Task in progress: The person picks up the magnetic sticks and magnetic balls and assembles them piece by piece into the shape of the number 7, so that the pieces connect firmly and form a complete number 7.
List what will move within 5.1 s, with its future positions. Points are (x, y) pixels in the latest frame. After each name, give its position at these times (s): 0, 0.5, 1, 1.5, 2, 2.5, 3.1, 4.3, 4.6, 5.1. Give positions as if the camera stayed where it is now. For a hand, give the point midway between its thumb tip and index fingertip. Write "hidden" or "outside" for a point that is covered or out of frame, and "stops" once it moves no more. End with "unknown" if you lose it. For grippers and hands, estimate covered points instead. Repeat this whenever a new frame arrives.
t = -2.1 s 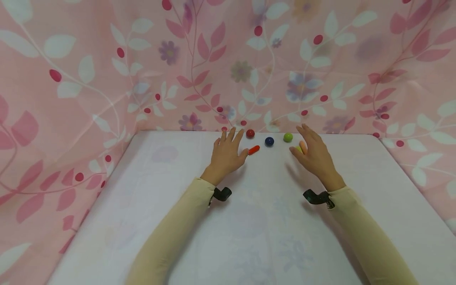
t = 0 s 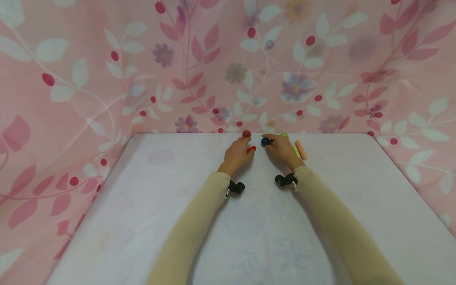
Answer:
dark blue magnetic ball: (265, 142) (264, 143) (261, 143) (255, 145) (246, 155) (238, 168) (234, 176) stops
left hand: (251, 144) (248, 145) (241, 148) (234, 148) (228, 155) (217, 162) (226, 167) (234, 175) stops
right hand: (264, 141) (263, 142) (258, 142) (253, 145) (244, 156) (236, 170) (232, 178) (251, 172) stops

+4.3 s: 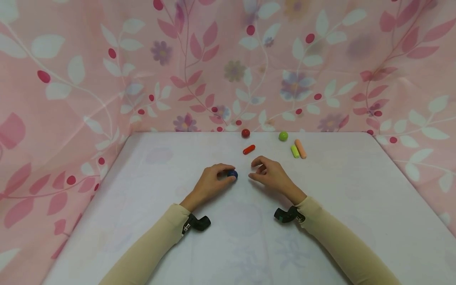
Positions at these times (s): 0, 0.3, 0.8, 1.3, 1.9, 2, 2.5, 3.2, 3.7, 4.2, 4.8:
right hand: (250, 171) (250, 172) (250, 171) (251, 172) (251, 172) (251, 172) (251, 172) (254, 163) (260, 151) (264, 147) (279, 145)

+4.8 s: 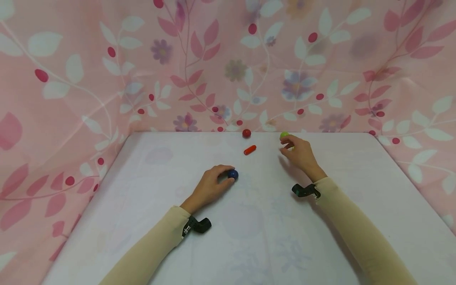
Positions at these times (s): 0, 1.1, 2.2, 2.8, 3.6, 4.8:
dark blue magnetic ball: (234, 175) (233, 175) (233, 175) (233, 173) (234, 166) (238, 166)
yellow-green magnetic stick: hidden (291, 152) (290, 153) (287, 154) (271, 153) (257, 160)
left hand: (232, 175) (232, 175) (232, 175) (232, 174) (234, 166) (238, 165)
right hand: (280, 145) (292, 151) (289, 152) (284, 154) (269, 152) (254, 160)

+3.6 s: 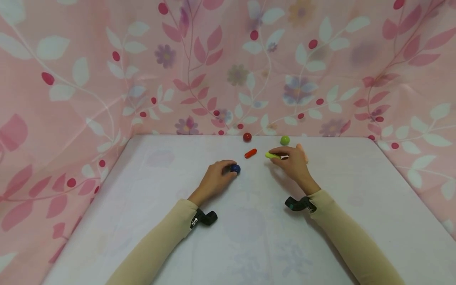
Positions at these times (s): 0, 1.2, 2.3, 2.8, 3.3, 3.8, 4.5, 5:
yellow-green magnetic stick: (272, 156) (258, 163) (248, 168) stops
right hand: (270, 156) (255, 163) (247, 168) (250, 168) (261, 160) (274, 152) (281, 144) (275, 138)

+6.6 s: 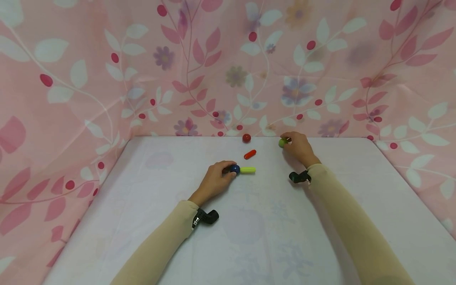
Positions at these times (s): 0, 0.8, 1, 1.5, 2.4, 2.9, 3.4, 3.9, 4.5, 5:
light green magnetic ball: (283, 142) (283, 143) (283, 143) (284, 144) (280, 152) (274, 157) (272, 159) (268, 161) (264, 165) (262, 167)
right hand: (282, 141) (282, 142) (282, 142) (284, 143) (279, 152) (273, 158) (272, 159) (268, 162) (264, 165) (262, 168)

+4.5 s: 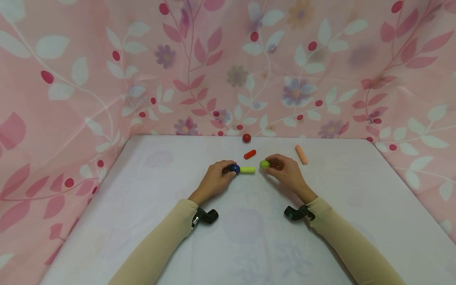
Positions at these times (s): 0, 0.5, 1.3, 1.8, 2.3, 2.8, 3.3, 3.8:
right hand: (264, 165) (262, 168) (260, 169) (259, 169) (259, 169) (259, 169) (268, 162) (281, 156)

